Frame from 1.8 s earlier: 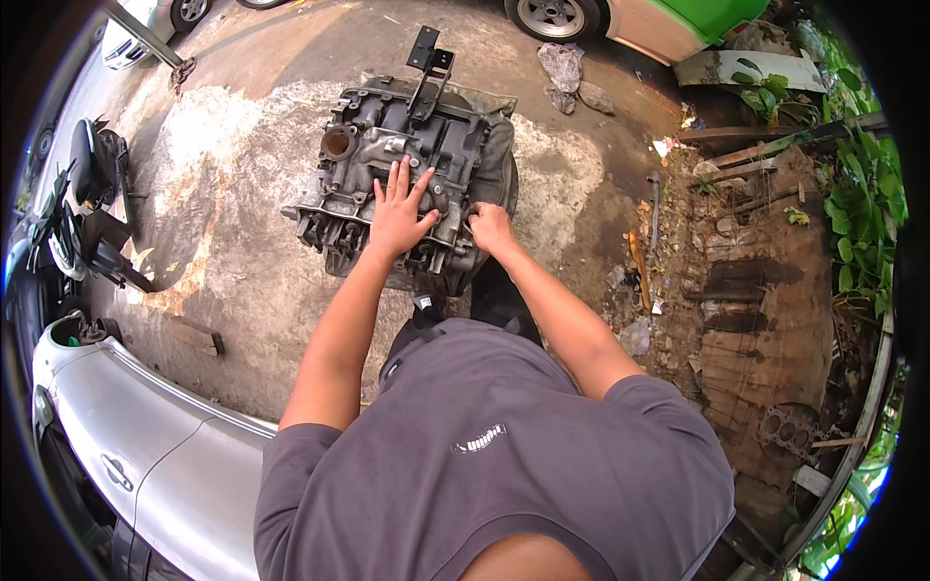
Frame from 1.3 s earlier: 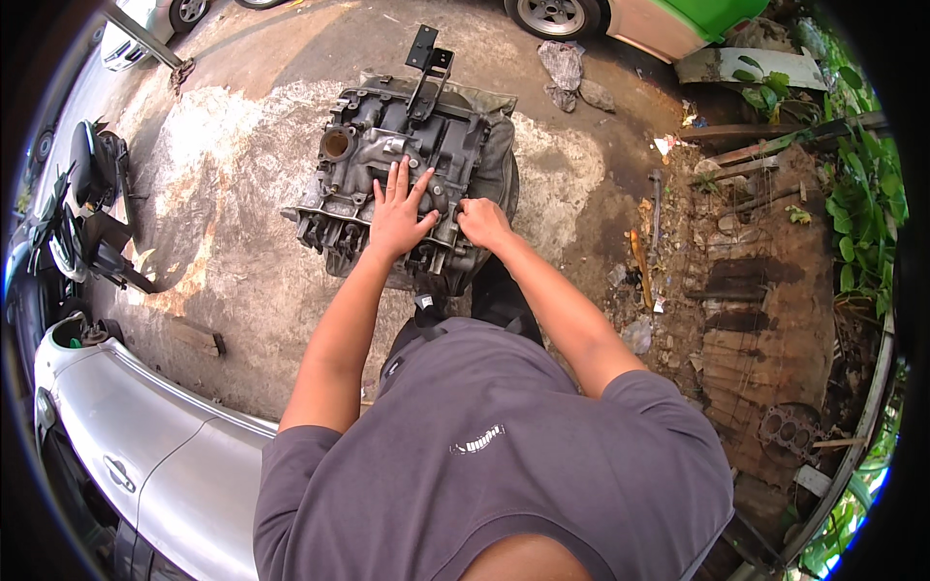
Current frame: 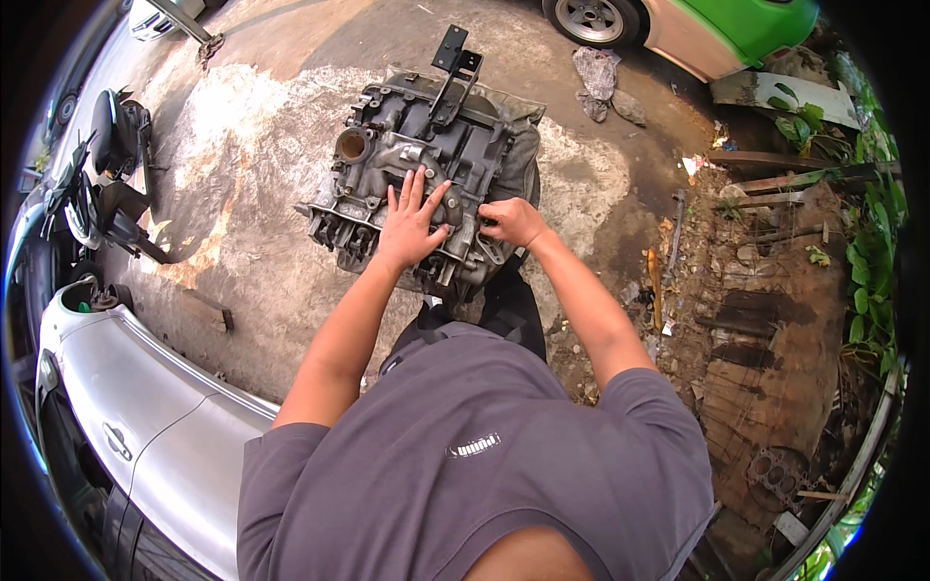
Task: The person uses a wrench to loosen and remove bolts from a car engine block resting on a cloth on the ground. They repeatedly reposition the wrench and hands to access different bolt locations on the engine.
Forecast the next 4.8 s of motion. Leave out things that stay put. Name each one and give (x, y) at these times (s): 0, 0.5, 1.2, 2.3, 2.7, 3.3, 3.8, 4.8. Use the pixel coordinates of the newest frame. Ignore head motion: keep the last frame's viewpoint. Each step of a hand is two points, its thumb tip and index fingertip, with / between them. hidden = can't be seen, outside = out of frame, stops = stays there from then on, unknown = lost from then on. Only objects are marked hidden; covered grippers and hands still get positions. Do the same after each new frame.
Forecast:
small metal wrench: (484, 221) (507, 205) (513, 158) (451, 376) (436, 413) (433, 403) (516, 284) (480, 211)
left hand: (445, 228)/(447, 180) (443, 227)/(444, 180) (434, 237)/(398, 209) (488, 468)/(472, 472) (496, 452)/(483, 456) (516, 449)/(504, 454) (477, 410)/(455, 406) (455, 219)/(448, 188)
right hand: (482, 229)/(483, 215) (513, 216)/(520, 210) (538, 173)/(520, 164) (471, 375)/(466, 379) (449, 416)/(441, 409) (445, 406)/(441, 400) (513, 301)/(511, 295) (467, 218)/(467, 221)

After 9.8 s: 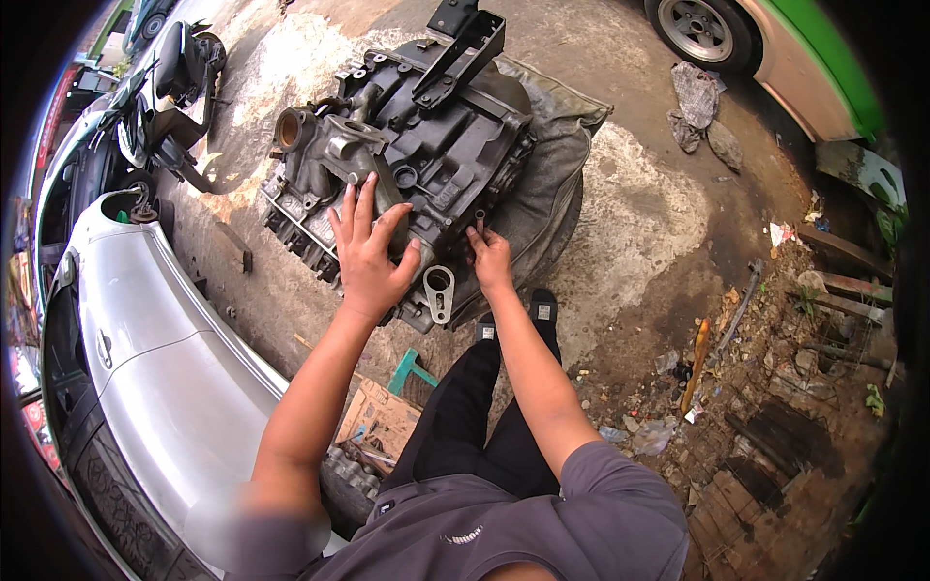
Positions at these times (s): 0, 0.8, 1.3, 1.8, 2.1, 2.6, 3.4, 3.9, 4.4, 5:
small metal wrench: (481, 227) (488, 236) (491, 229) (493, 228) (482, 231) (486, 223) (500, 196) hidden hidden (490, 209)
right hand: (470, 227)/(468, 245) (470, 235)/(479, 237) (471, 230)/(474, 243) (471, 227)/(473, 239) (470, 232)/(478, 234) (470, 227)/(467, 235) (507, 225)/(513, 218) (501, 228)/(501, 223) (489, 226)/(493, 223) (496, 223)/(505, 220)

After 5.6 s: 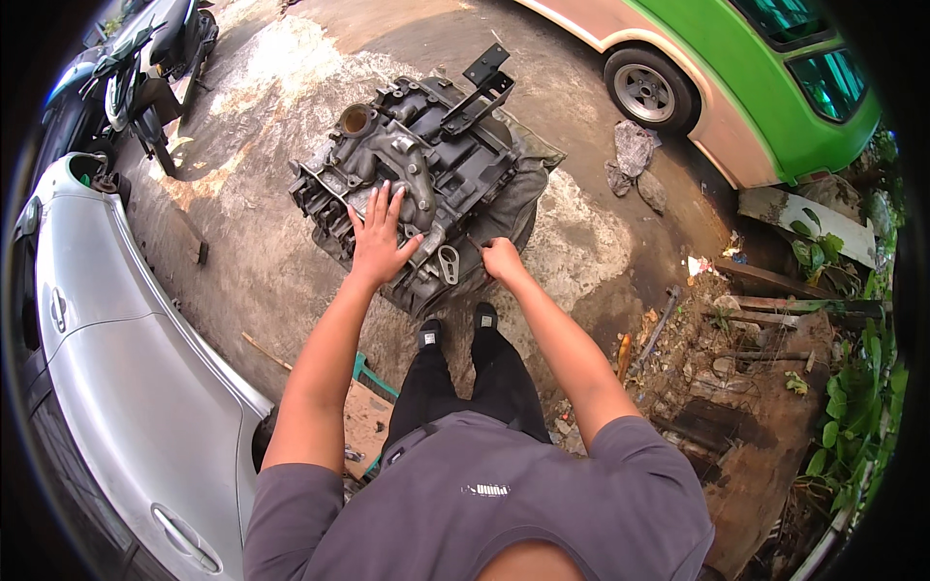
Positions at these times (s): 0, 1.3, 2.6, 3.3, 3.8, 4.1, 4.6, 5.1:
small metal wrench: (478, 245) (485, 211) (458, 247) (459, 246) (468, 236) (484, 222) (479, 235) (471, 238)
left hand: (419, 238)/(399, 189) (418, 244)/(398, 194) (408, 254)/(387, 202) (409, 254)/(387, 202) (409, 250)/(387, 202) (410, 247)/(388, 198) (415, 242)/(395, 195) (419, 240)/(399, 191)
right hand: (484, 251)/(481, 257) (487, 201)/(482, 208) (465, 236)/(461, 237) (461, 244)/(464, 237) (489, 243)/(483, 237) (493, 238)/(492, 237) (491, 239)/(495, 239) (468, 242)/(469, 248)

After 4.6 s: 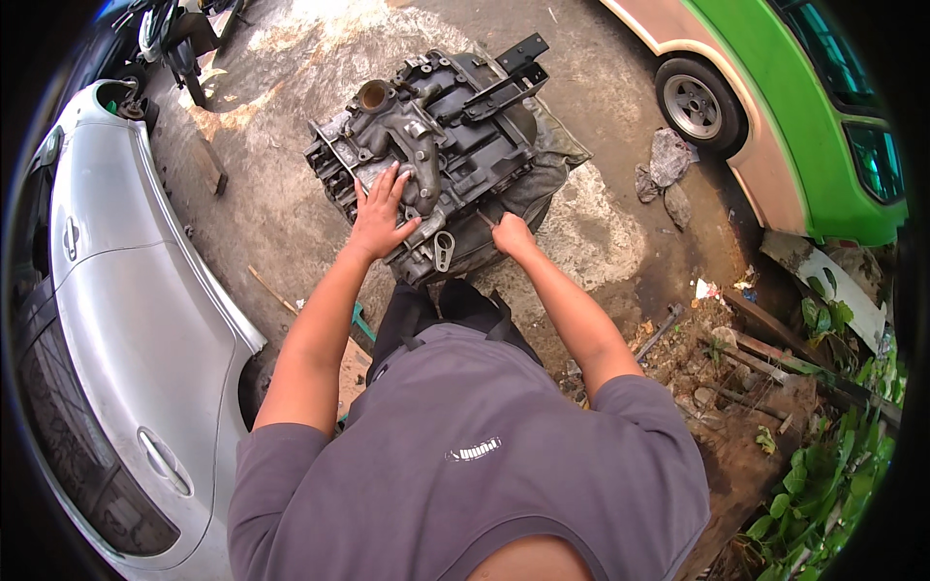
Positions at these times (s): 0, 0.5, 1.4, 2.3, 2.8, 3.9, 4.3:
small metal wrench: (485, 219) (479, 219) (486, 210) (478, 213) (494, 227) (485, 209) (504, 197)
right hand: (496, 226)/(501, 227) (475, 223)/(476, 228) (488, 203)/(483, 207) (501, 203)/(496, 205) (492, 240)/(489, 242) (487, 205)/(481, 209) (501, 194)/(507, 198)

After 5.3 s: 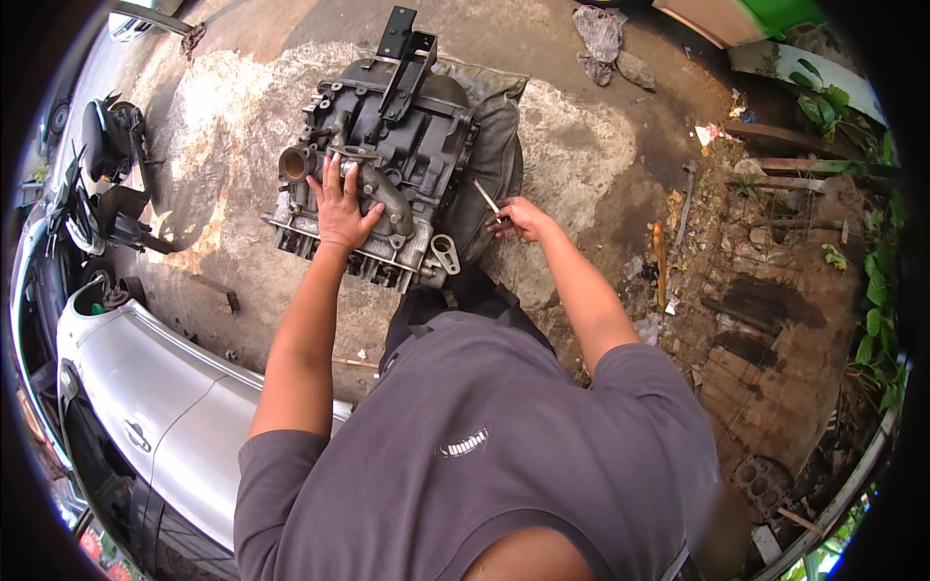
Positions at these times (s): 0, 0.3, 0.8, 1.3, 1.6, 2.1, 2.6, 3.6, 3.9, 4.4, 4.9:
small metal wrench: (488, 199) (471, 197) (457, 195) (454, 198) (457, 192) (451, 200) (452, 197) (452, 203) (456, 204) (466, 210) (459, 184)
right hand: (498, 211)/(489, 209) (486, 200)/(484, 200) (468, 188)/(465, 179) (465, 191)/(468, 177) (468, 190)/(472, 174) (460, 190)/(471, 169) (457, 193)/(468, 168) (449, 208)/(453, 191) (458, 207)/(456, 192) (478, 209)/(474, 204) (469, 194)/(471, 194)

